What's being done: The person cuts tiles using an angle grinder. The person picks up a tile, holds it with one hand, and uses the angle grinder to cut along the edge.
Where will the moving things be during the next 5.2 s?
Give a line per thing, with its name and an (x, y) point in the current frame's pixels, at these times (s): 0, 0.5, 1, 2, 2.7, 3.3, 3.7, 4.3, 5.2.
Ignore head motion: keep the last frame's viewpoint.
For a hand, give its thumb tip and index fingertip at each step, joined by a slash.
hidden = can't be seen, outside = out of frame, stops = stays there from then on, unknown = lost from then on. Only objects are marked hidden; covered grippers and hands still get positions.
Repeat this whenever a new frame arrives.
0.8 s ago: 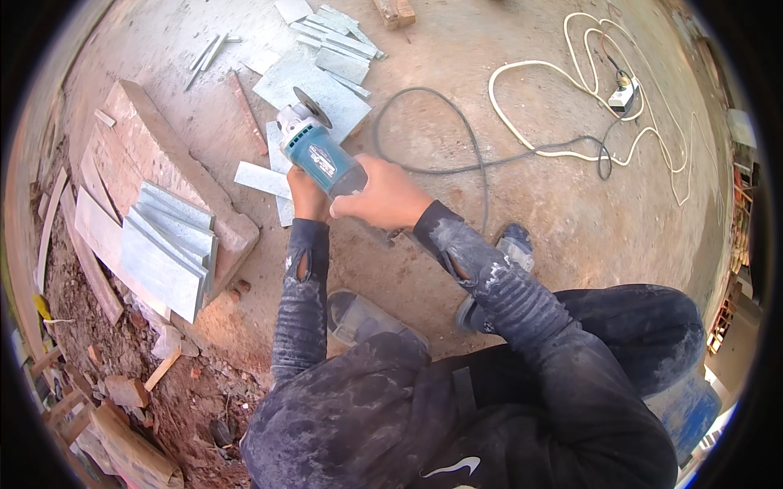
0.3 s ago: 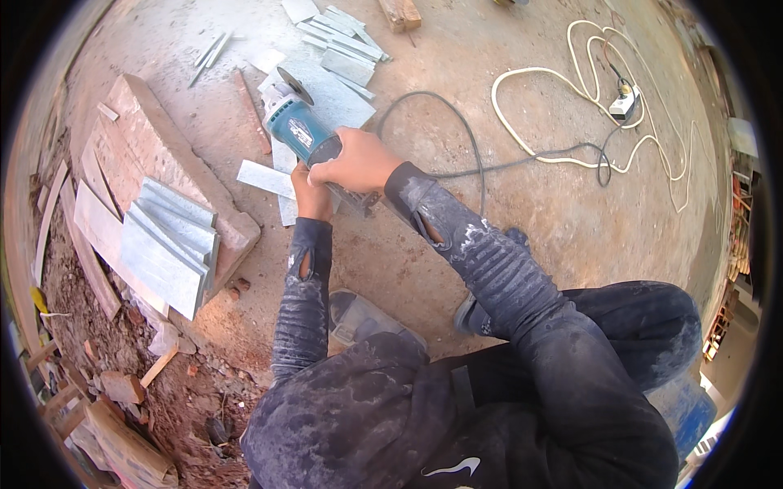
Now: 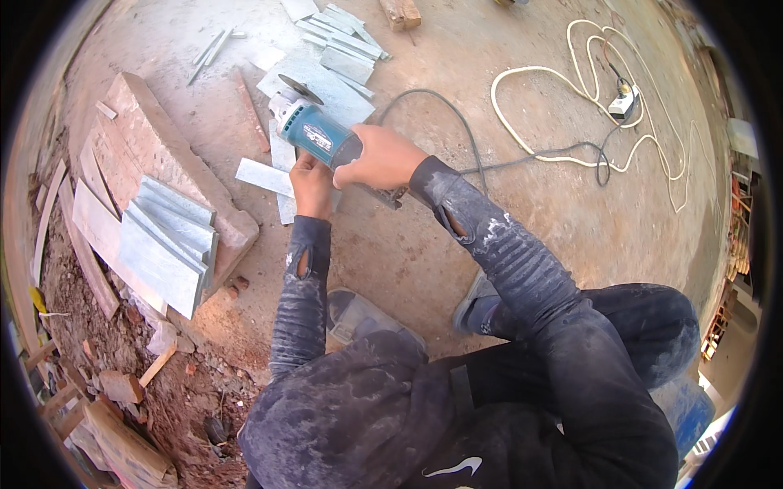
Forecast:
teal angle grinder: (314, 132) (319, 136) (327, 130) (371, 131) (313, 119) (365, 67) (469, 43) (467, 39) (444, 42)
large gray rectangular tile: (317, 93) (317, 93) (315, 91) (309, 93) (309, 93) (309, 93) (309, 93) (287, 132) (147, 274)
left hand: (329, 154)/(330, 143) (330, 154)/(329, 144) (327, 151)/(323, 135) (333, 148)/(307, 131) (329, 155)/(309, 146) (418, 172)/(383, 133) (328, 134)/(296, 131) (282, 155)/(290, 149) (153, 294)/(159, 287)
right hand: (342, 180)/(357, 151) (333, 192)/(353, 162) (354, 177)/(368, 150) (404, 174)/(404, 148) (358, 154)/(359, 127) (368, 117)/(379, 108) (466, 79)/(490, 67) (465, 68)/(497, 50) (207, 214)/(219, 180)

